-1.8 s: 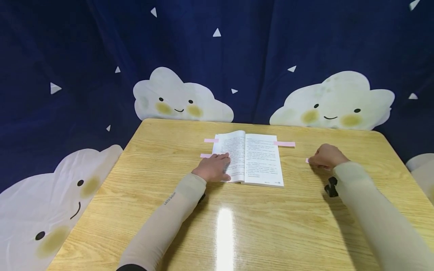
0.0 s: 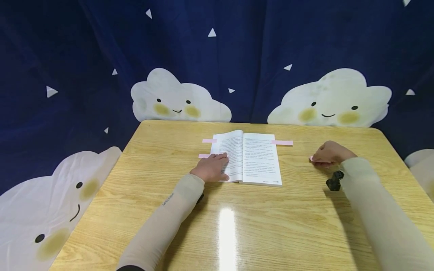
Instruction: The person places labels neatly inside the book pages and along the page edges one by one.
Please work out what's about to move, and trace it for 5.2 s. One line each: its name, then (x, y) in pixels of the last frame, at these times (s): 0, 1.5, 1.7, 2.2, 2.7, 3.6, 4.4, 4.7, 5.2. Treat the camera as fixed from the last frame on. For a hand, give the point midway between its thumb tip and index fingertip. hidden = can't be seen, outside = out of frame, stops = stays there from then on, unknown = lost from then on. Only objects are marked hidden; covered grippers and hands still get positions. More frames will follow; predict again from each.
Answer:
pink sticky label: hidden hidden hidden (313, 158) (314, 158) (297, 154) (280, 156) stops
right hand: (316, 162) (313, 162) (313, 161) (313, 160) (313, 161) (298, 154) (279, 157) stops

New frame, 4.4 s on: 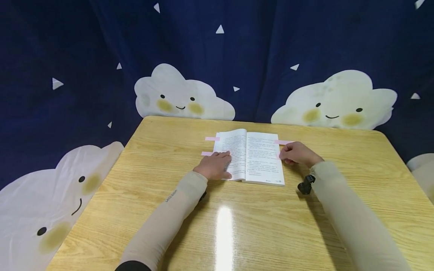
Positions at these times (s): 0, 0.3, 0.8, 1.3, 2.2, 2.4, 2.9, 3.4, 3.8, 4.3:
right hand: (282, 157) (282, 158) (283, 159) (285, 157) (285, 162) (283, 163) (313, 159) (324, 161) (321, 163) (322, 165)

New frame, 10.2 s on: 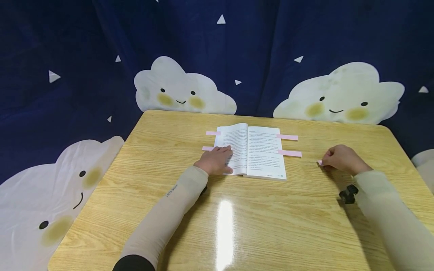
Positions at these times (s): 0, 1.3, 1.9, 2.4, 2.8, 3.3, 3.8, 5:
pink sticky label: hidden (322, 162) (322, 162) (323, 162) (323, 161) (322, 161) (312, 158) (286, 169)
right hand: (324, 164) (325, 164) (325, 163) (327, 163) (326, 163) (327, 161) (311, 157) (285, 169)

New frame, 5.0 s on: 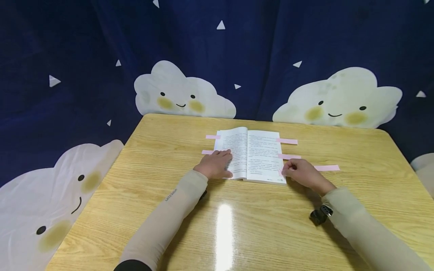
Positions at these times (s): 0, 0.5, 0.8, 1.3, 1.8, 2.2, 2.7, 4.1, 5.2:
paperback book with pink illustrated cover: (249, 155) (249, 155) (249, 155) (249, 155) (249, 155) (249, 155) (249, 155) (249, 152) (260, 152)
pink sticky label: (285, 172) (284, 174) (285, 174) (287, 175) hidden hidden hidden (302, 177) (302, 177)
right hand: (284, 172) (285, 173) (288, 174) (286, 176) (286, 177) (288, 178) (275, 176) (246, 165) (254, 150)

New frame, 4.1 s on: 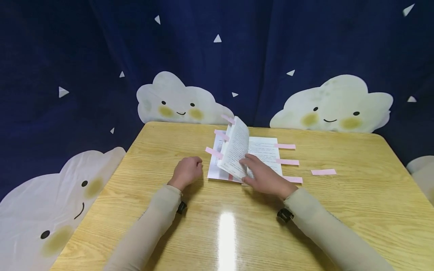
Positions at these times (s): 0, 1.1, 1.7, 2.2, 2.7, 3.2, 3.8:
paperback book with pink illustrated cover: (247, 157) (257, 156) (261, 155) (263, 159) stops
left hand: (203, 164) (247, 159) (254, 172) (251, 181) (256, 177) stops
right hand: (243, 169) (251, 154) (270, 152) (288, 161) (275, 179) (272, 183) (270, 183)

